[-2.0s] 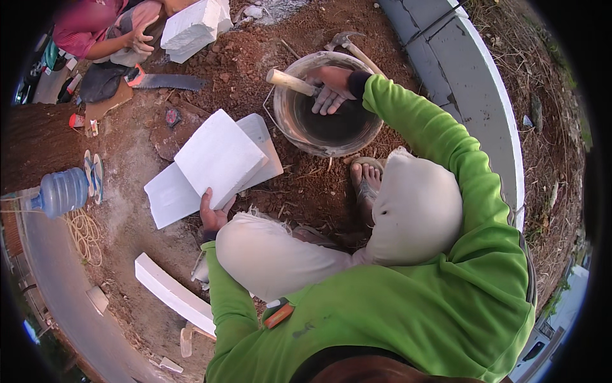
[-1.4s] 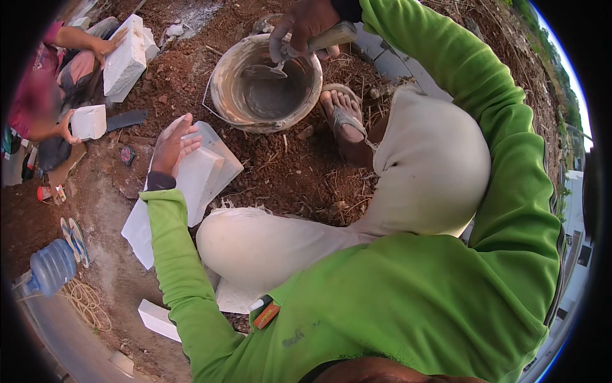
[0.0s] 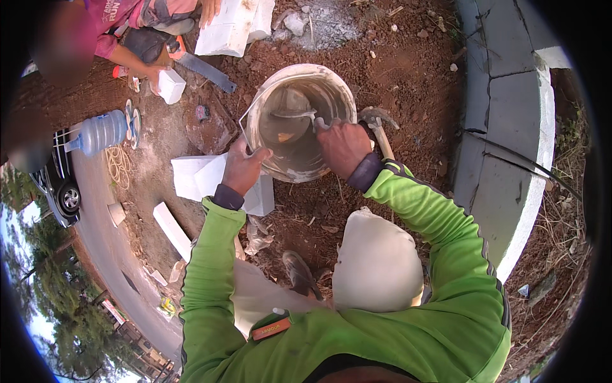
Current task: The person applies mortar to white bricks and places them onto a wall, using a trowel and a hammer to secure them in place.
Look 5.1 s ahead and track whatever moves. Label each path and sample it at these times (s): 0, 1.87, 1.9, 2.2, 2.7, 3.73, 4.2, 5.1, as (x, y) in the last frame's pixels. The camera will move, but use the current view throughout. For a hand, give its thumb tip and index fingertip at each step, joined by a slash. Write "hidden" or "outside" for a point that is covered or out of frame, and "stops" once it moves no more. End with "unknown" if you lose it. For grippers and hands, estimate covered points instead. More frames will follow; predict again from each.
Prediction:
wooden-handled trowel: (311, 115) (560, 128) (562, 125) (549, 101) (551, 99) (408, 187) (376, 188) (503, 277)
mortar bucket: (301, 123) (389, 167) (383, 167) (320, 157) (323, 156) (350, 160) (376, 175) (446, 200)
left hand: (267, 150)/(265, 136) (335, 183)/(338, 147) (331, 183)/(334, 147) (284, 176)/(283, 151) (288, 176)/(287, 147) (310, 178)/(312, 153) (337, 196)/(337, 169) (391, 207)/(402, 173)
right hand: (325, 137)/(323, 122) (543, 127)/(537, 121) (544, 123)/(540, 118) (529, 113)/(528, 111) (536, 116)/(537, 112) (415, 214)/(427, 201) (380, 211)/(383, 195) (507, 307)/(490, 294)

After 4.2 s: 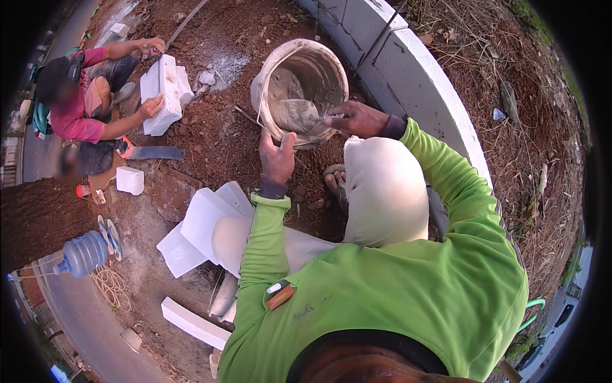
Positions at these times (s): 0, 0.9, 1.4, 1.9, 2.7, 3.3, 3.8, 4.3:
wooden-handled trowel: (316, 119) (445, 85) (403, 12) (428, 43) (352, 107) (329, 102) (349, 74) (286, 107)
mortar bucket: (301, 94) (355, 82) (291, 108) (270, 105) (306, 98) (299, 78) (312, 67) (241, 123)
left hand: (291, 133)/(281, 121) (331, 116)/(323, 97) (270, 145)/(259, 129) (253, 146)/(242, 130) (290, 136)/(282, 123) (288, 117)/(275, 103) (291, 97)/(284, 86) (242, 154)/(229, 147)
right hand: (328, 125)/(325, 123) (465, 89)/(450, 102) (410, 17)/(414, 23) (432, 50)/(440, 57) (363, 119)/(365, 107) (345, 98)/(344, 114) (364, 69)/(363, 83) (301, 96)/(306, 112)

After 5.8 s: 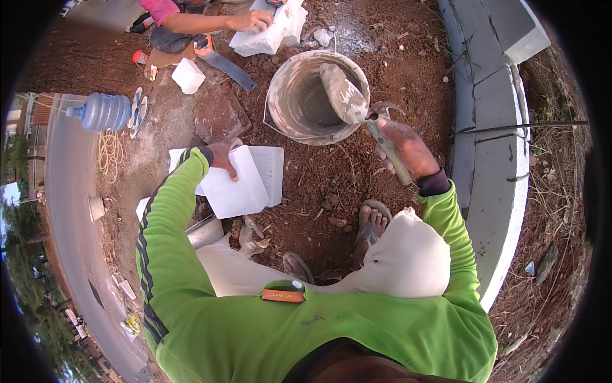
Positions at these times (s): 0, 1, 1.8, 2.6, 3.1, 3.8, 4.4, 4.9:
white cut brick: (235, 185) (222, 177) (228, 162) (233, 167) (236, 162) (234, 164) (233, 165) (233, 169)
wooden-handled trowel: (364, 119) (251, 145) (268, 142) (329, 98) (358, 100) (300, 137) (281, 152) (328, 88)
left hand: (234, 179)/(241, 150) (232, 165)/(200, 149) (239, 162)/(206, 144) (242, 168)/(207, 149) (241, 165)/(209, 146) (240, 166)/(208, 146) (240, 167)/(208, 146) (237, 175)/(208, 152)
right hand: (382, 121)/(373, 135) (271, 163)/(266, 145) (289, 163)/(280, 141) (342, 109)/(345, 103) (359, 93)/(370, 97) (311, 158)/(310, 137) (300, 173)/(294, 153) (341, 99)/(344, 95)

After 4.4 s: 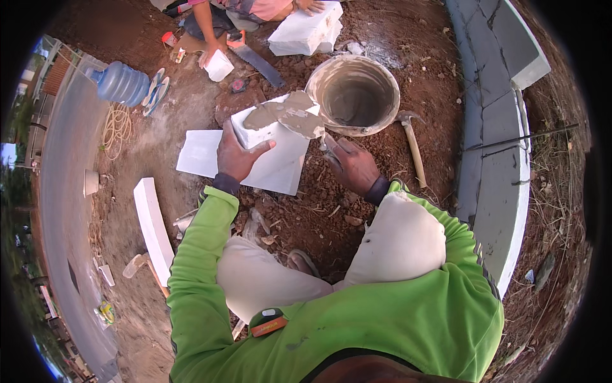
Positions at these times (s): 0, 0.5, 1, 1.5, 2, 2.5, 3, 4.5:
white cut brick: (277, 129) (274, 132) (274, 133) (274, 131) (275, 125) (275, 130) (292, 116) (547, 104)
wooden-handled trowel: (318, 133) (362, 88) (370, 106) (328, 112) (299, 128) (373, 105) (357, 116) (357, 116)
left hand: (273, 142)/(241, 118) (267, 150)/(240, 123) (267, 151)/(239, 124) (274, 146)/(240, 121) (276, 143)/(240, 120) (269, 149)/(238, 123) (234, 117)/(227, 71) (285, 153)/(258, 149)
right hand: (331, 158)/(329, 137) (373, 99)/(374, 97) (374, 100)/(384, 110) (342, 142)/(345, 124) (315, 156)/(312, 133) (384, 121)/(390, 116) (336, 173)/(332, 98) (557, 95)/(560, 107)

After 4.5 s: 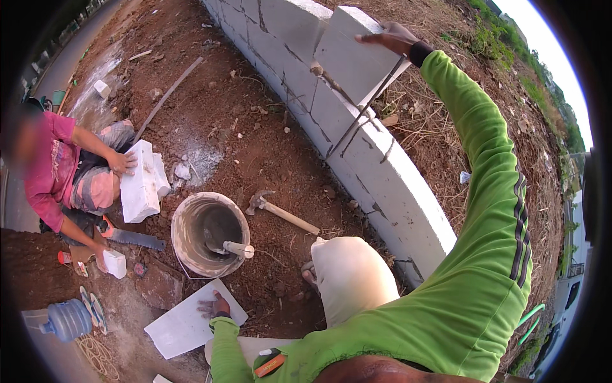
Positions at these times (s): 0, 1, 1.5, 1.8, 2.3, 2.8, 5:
white cut brick: (356, 57) (350, 65) (346, 68) (352, 66) (350, 67) (351, 64) (357, 76)
right hand: (359, 41)/(370, 41) (343, 42)/(355, 40) (334, 42)/(353, 43) (352, 35)/(349, 29) (352, 35)/(353, 32) (356, 35)/(349, 23) (345, 52)/(335, 32)

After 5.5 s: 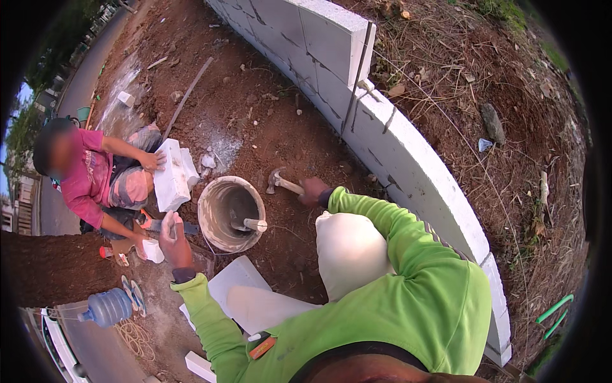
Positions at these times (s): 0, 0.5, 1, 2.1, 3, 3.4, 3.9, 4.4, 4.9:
white cut brick: (337, 43) (337, 43) (337, 43) (351, 41) (353, 45) stops
wooden-handled claw hammer: (295, 189) (395, 76) outside outside (393, 6) (387, 17) (502, 65) (395, 117) (377, 96)
left hand: (178, 219)/(171, 211) outside/(13, 225) (316, 55)/(315, 26) (347, 42)/(359, 18) (333, 36)/(335, 13) (332, 34)/(335, 12) (338, 34)/(346, 13) (341, 42)/(341, 18) (343, 39)/(346, 17)
right hand: (302, 199)/(305, 190) (408, 123)/(405, 104) (437, 18)/(431, 0) (374, 7)/outside (422, 29)/(412, 10) (417, 37)/(407, 13) (489, 101)/(484, 85) (376, 128)/(377, 126) (362, 104)/(368, 101)

